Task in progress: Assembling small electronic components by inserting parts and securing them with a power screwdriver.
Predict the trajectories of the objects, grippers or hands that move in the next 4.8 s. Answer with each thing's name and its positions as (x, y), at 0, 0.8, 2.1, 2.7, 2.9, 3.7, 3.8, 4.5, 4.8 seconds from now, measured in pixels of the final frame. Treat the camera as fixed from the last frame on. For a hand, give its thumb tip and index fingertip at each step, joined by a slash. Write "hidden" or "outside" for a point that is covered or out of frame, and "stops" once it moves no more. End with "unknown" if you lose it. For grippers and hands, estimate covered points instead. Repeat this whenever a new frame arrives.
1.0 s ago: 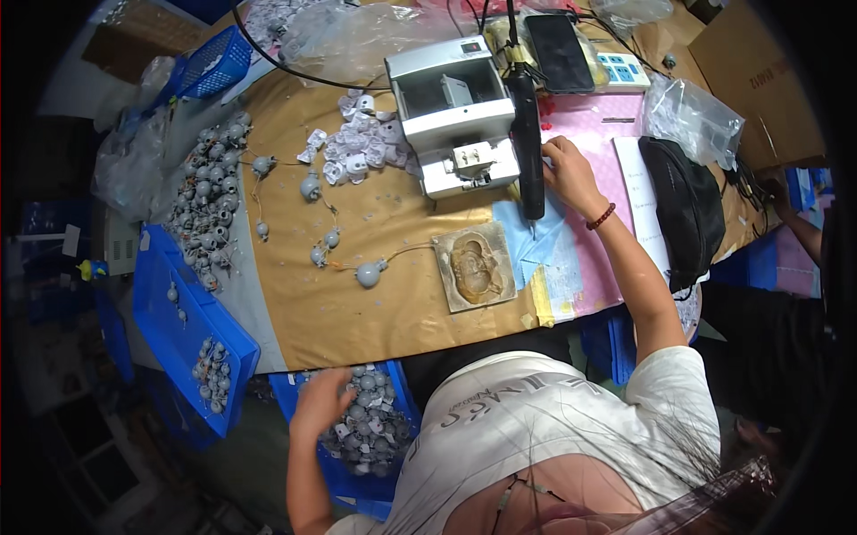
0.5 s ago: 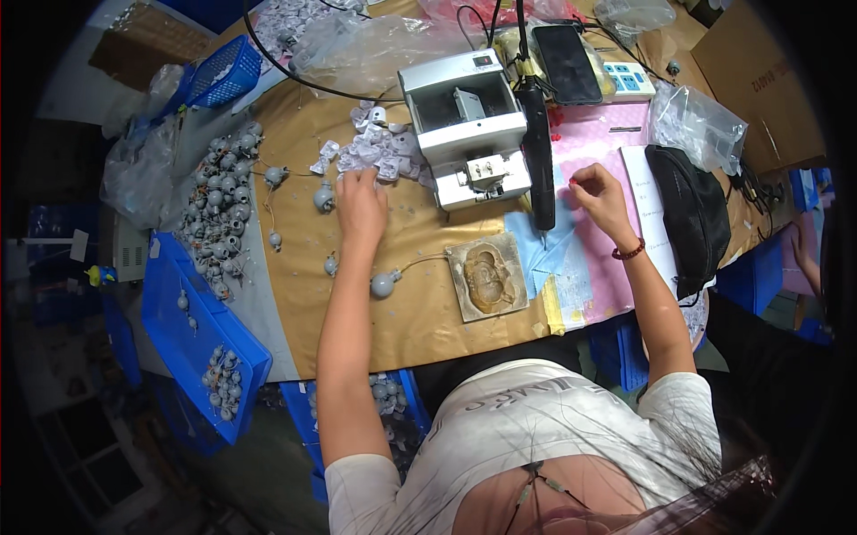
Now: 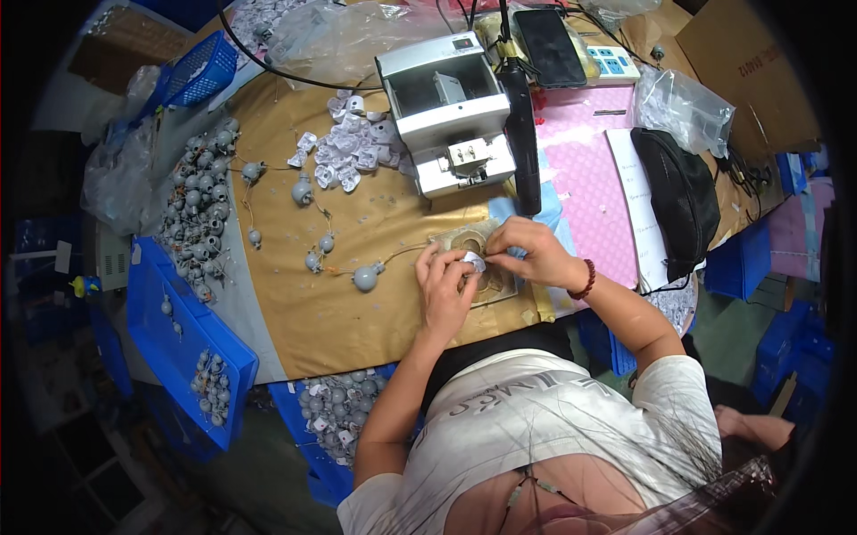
gray ball-shaped component with wire: (366, 278) (323, 307) (465, 306) hidden hidden (486, 240) (480, 244) (473, 252) (476, 246)
tiny red plastic insert: (485, 255) (466, 266) hidden hidden hidden hidden hidden hidden hidden
left hand: (474, 278)/(469, 270) (341, 316)/(333, 295) (472, 309)/(474, 295) (467, 279)/(458, 259) (469, 279)/(468, 261) (466, 287)/(472, 267) (466, 288)/(471, 268) (466, 285)/(471, 271) (474, 272)/(471, 253)
right hand: (493, 262)/(495, 254) (475, 266)/(469, 249) (487, 282)/(478, 269) (488, 283)/(479, 271) (498, 279)/(480, 267) (489, 254)/(479, 239) (486, 257)/(476, 242) (476, 264)/(470, 246) (480, 257)/(470, 227)

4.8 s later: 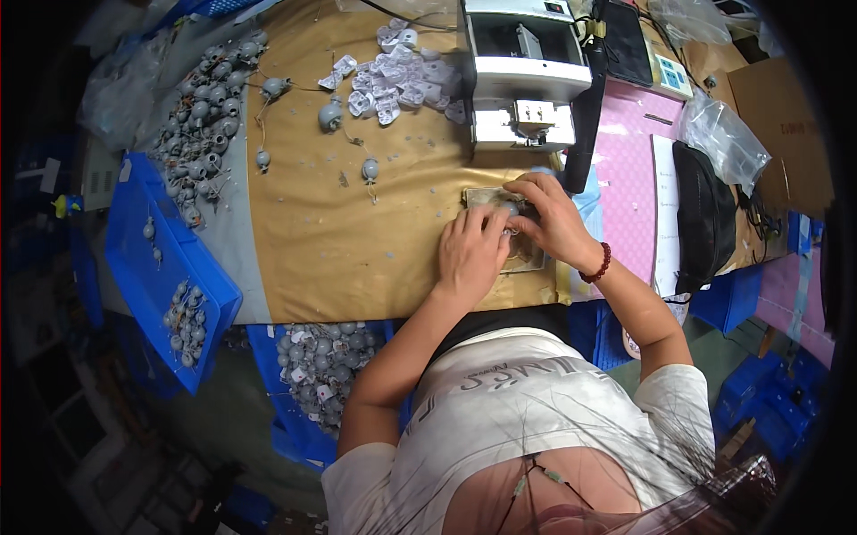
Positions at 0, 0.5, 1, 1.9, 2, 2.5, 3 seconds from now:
black power screwdriver: (587, 118) (586, 112) (633, 56) (585, 163) (584, 168) (587, 236) (560, 235)
right hand: (511, 223)/(509, 189) (567, 121)/(582, 103) (552, 66)/(580, 28) (514, 198)/(532, 134) (515, 204)/(530, 140) (515, 236)/(528, 214) (504, 268)/(493, 238)

